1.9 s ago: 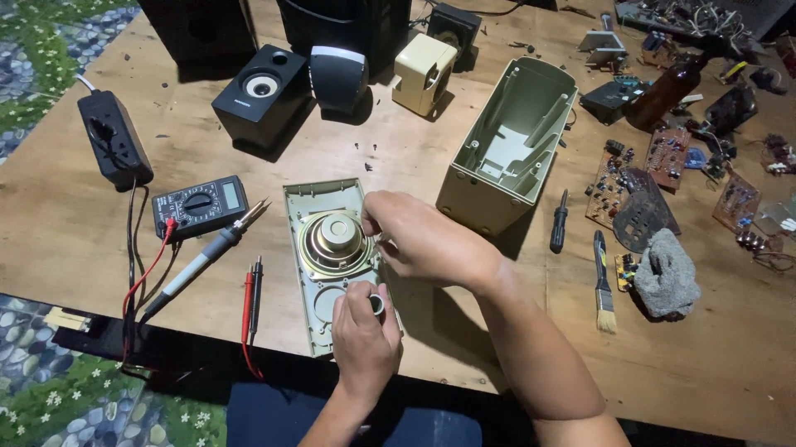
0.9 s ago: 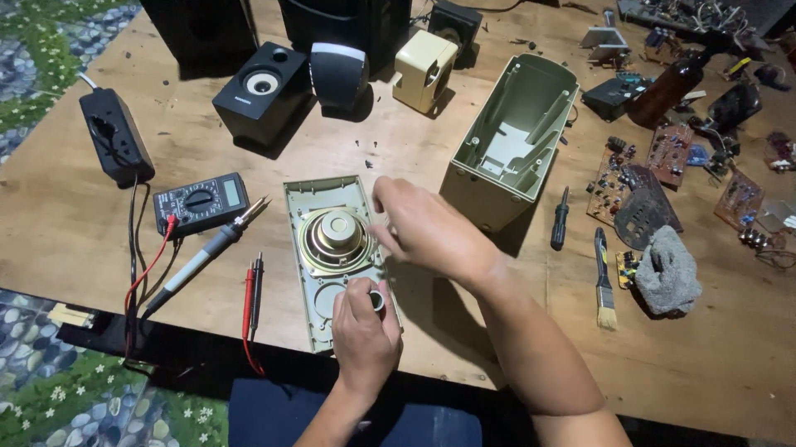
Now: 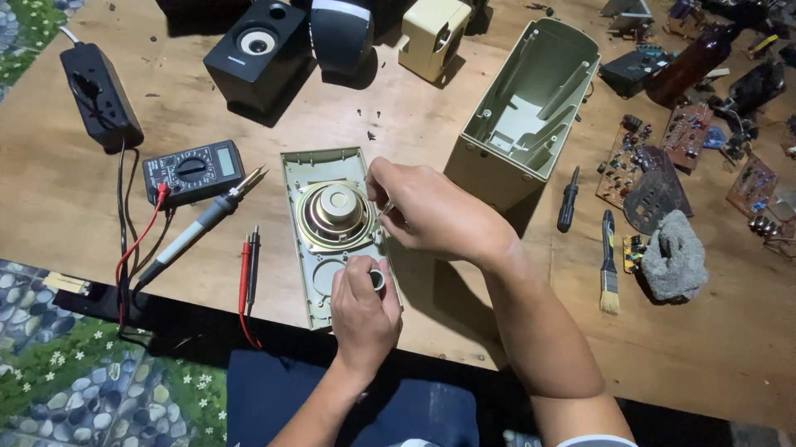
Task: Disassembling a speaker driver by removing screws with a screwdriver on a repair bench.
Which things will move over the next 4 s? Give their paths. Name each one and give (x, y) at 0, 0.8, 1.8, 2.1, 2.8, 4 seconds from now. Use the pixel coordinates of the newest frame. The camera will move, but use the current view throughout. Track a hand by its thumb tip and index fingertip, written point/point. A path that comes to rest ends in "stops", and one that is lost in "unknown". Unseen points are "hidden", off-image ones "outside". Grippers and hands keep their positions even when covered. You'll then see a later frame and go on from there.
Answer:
slim screwdriver with a clear handle: (384, 211) (388, 169) (372, 216) (372, 206) (377, 152) hidden
right hand: (382, 211)/(379, 201) (353, 151)/(389, 154) (364, 234)/(382, 227) (367, 228)/(377, 229) (378, 152)/(373, 141) (338, 221)/(341, 184)

